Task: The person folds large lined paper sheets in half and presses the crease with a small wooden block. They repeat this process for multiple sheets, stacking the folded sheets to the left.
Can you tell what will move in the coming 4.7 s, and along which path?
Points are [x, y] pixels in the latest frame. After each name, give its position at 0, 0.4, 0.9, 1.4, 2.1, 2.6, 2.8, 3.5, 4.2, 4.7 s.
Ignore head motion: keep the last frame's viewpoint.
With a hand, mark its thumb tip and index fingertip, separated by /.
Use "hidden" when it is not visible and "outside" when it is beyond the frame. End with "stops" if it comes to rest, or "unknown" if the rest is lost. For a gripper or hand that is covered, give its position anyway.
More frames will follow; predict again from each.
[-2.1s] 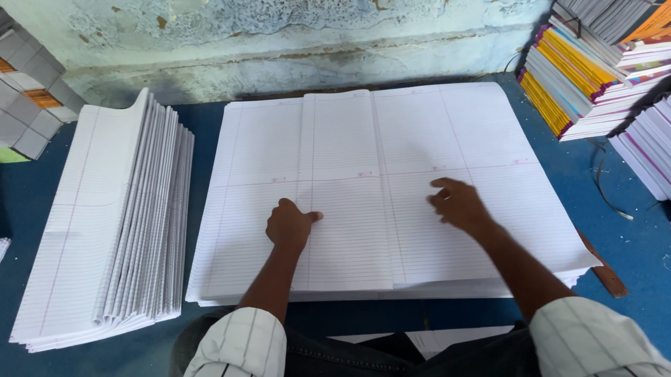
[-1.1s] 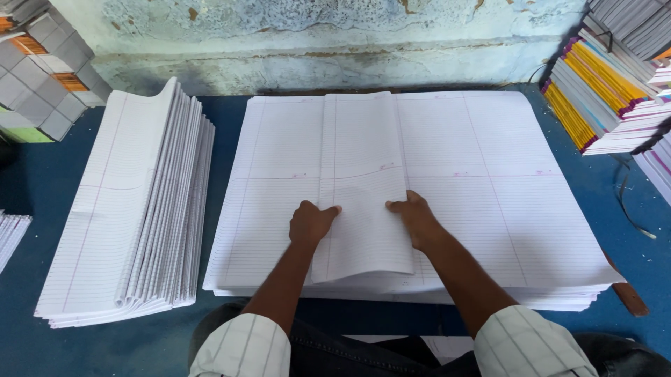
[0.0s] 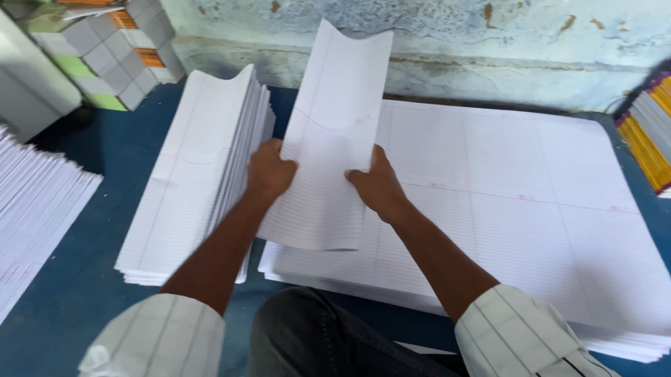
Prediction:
narrow folded bunch of lined sheets: [328, 139] [238, 132] [195, 168] [196, 174] [198, 176] [192, 173] stops
left hand: [292, 165]/[284, 153] [198, 161]/[185, 148] [154, 202]/[142, 190] [160, 203]/[143, 186] [167, 208]/[144, 196] [259, 170]/[247, 157] [292, 170]/[285, 153] [423, 256]/[414, 242] [497, 278]/[499, 262] [592, 329]/[577, 301]
right hand: [347, 171]/[363, 151] [248, 175]/[269, 144] [194, 219]/[220, 184] [192, 225]/[226, 184] [186, 226]/[226, 187] [304, 192]/[324, 166] [339, 195]/[359, 170] [529, 246]/[537, 242] [660, 304]/[660, 298] outside

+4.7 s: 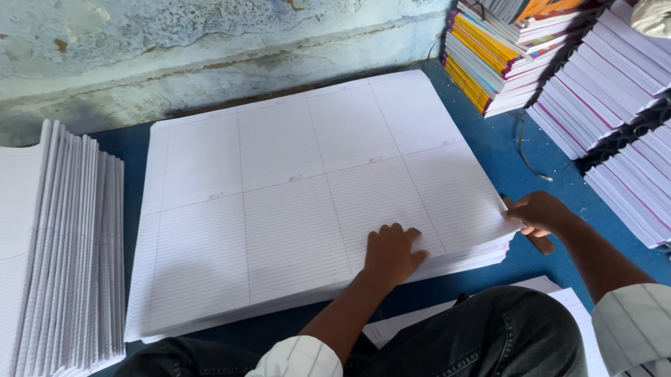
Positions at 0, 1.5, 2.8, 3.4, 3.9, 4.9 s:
left hand: [425, 257]/[415, 236] [478, 209]/[461, 208] [424, 148]/[426, 157] [452, 142]/[424, 148] [454, 147]/[425, 148] [460, 150]/[449, 151]
right hand: [505, 216]/[511, 211] [518, 215]/[531, 233] [500, 247]/[504, 252] stops

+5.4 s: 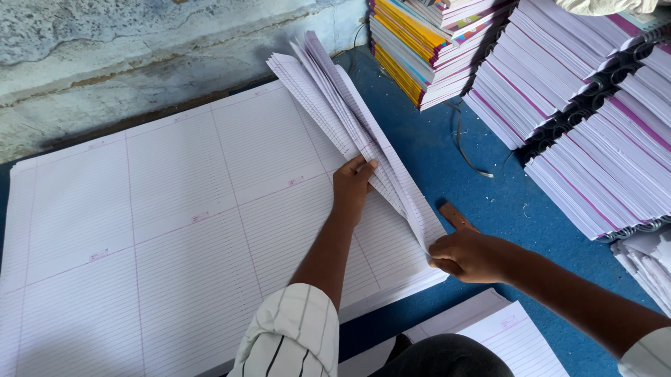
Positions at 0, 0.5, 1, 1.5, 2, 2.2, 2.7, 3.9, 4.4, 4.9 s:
bunch of large lined sheets: [229, 209] [227, 209] [227, 210] [229, 208] [229, 210] [232, 210] [238, 207] [218, 212] [182, 226] [149, 241]
left hand: [377, 161]/[377, 155] [372, 161]/[375, 154] [373, 161]/[379, 170] [373, 160]/[375, 171] [371, 157]/[370, 156] [362, 151]/[335, 142] [349, 145]/[352, 152] [229, 190]/[225, 199] [140, 255]/[135, 263] [84, 280]/[69, 284]
right hand: [435, 269]/[437, 269] [433, 268]/[436, 268] [433, 268]/[435, 269] [411, 213]/[433, 219] [392, 159]/[394, 170] [400, 155]/[404, 164] [413, 177]/[422, 183] [268, 202]/[295, 202] [257, 216]/[277, 189] [216, 229]/[241, 187]

